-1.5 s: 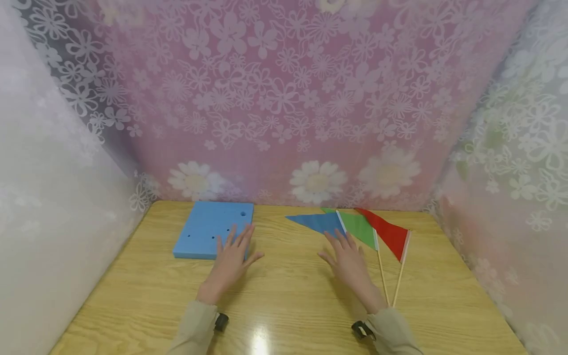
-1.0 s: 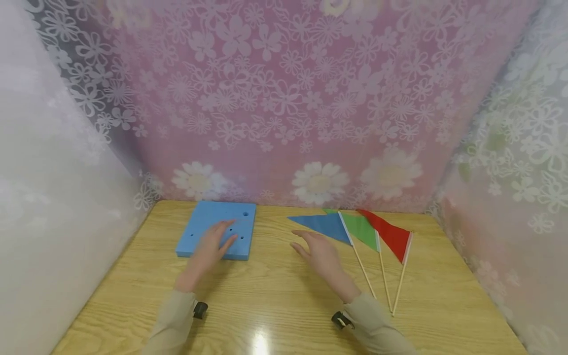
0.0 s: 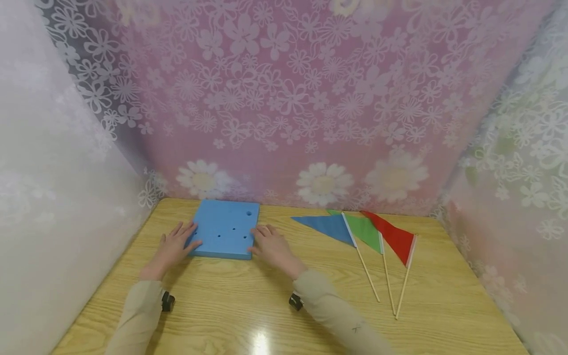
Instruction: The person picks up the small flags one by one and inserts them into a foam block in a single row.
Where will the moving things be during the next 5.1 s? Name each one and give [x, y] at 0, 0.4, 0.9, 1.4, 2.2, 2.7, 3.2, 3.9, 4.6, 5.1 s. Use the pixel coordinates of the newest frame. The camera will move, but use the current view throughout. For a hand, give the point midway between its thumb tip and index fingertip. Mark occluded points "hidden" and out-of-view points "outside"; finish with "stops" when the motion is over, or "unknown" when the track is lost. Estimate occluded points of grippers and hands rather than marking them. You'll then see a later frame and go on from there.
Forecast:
blue foam block: [222, 228] [222, 228] [225, 230] [232, 232] [243, 235] [248, 238] [256, 240] [267, 244] [279, 247] [287, 249]
left hand: [207, 232] [207, 233] [210, 234] [215, 237] [225, 241] [229, 244] [236, 247] [247, 250] [258, 255] [266, 258]
right hand: [256, 239] [253, 242] [256, 244] [264, 247] [277, 252] [283, 253] [291, 257] [304, 260] [317, 263] [326, 266]

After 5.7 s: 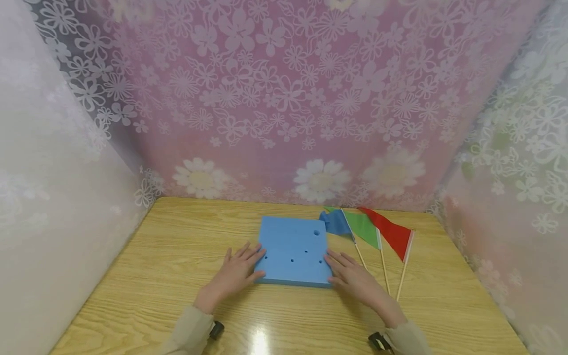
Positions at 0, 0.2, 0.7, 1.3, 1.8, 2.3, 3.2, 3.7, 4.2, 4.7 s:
blue flag on a stick: [345, 231] [345, 231] [345, 231] [345, 231] [345, 231] [347, 230] [350, 227] [347, 218] [326, 205] [289, 194]
right hand: [332, 266] [334, 268] [337, 269] [337, 270] [355, 245] [369, 256] [369, 258] [363, 247] [339, 233] [300, 227]

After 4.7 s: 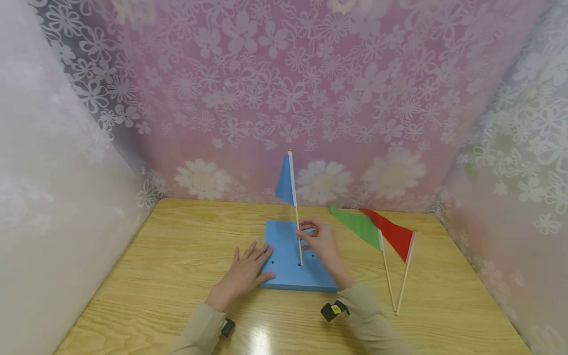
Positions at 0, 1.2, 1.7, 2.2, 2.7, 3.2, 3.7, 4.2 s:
blue flag on a stick: [291, 194] [268, 202] [269, 208] stops
right hand: [302, 228] [276, 235] [275, 241] [276, 243] [278, 243] [307, 237] [364, 233] [396, 246]

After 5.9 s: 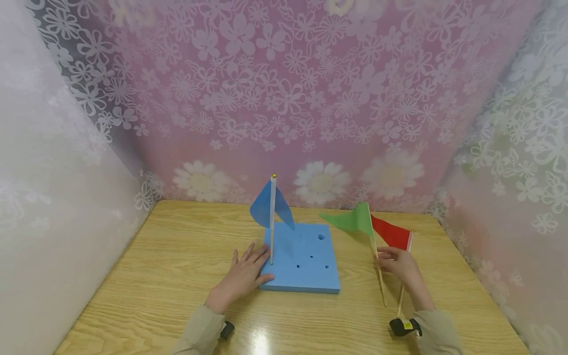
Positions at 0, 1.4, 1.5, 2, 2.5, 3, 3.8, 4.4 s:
green flag on a stick: [366, 232] [337, 207] [332, 204] [309, 196] [302, 196] [298, 203] [302, 206] [303, 205]
right hand: [381, 254] [344, 230] [339, 229] [314, 223] [307, 223] [304, 230] [305, 236] [310, 232]

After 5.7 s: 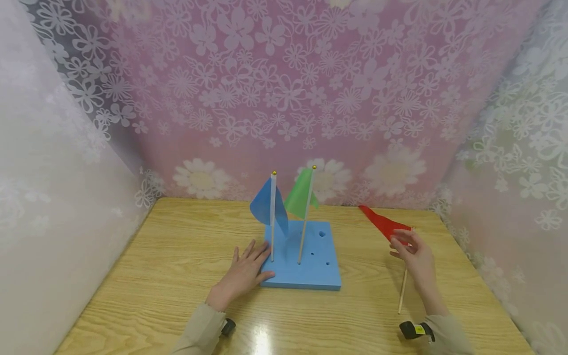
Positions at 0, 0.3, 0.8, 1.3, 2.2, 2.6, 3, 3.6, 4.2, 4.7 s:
red flag on a stick: [395, 233] [395, 233] [402, 243] [396, 242] [382, 242] [382, 234] [374, 222] [354, 207] [337, 195] [333, 200]
right hand: [396, 236] [409, 244] [415, 263] [407, 268] [408, 267] [402, 257] [387, 245] [361, 229] [343, 221] [338, 227]

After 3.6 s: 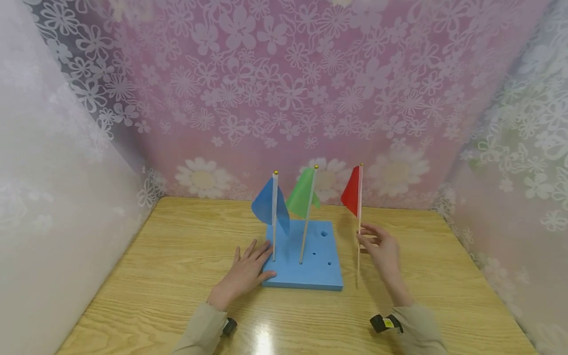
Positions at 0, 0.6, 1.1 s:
red flag on a stick: [356, 207] [339, 194] [335, 200]
right hand: [363, 229] [345, 221] [339, 227]

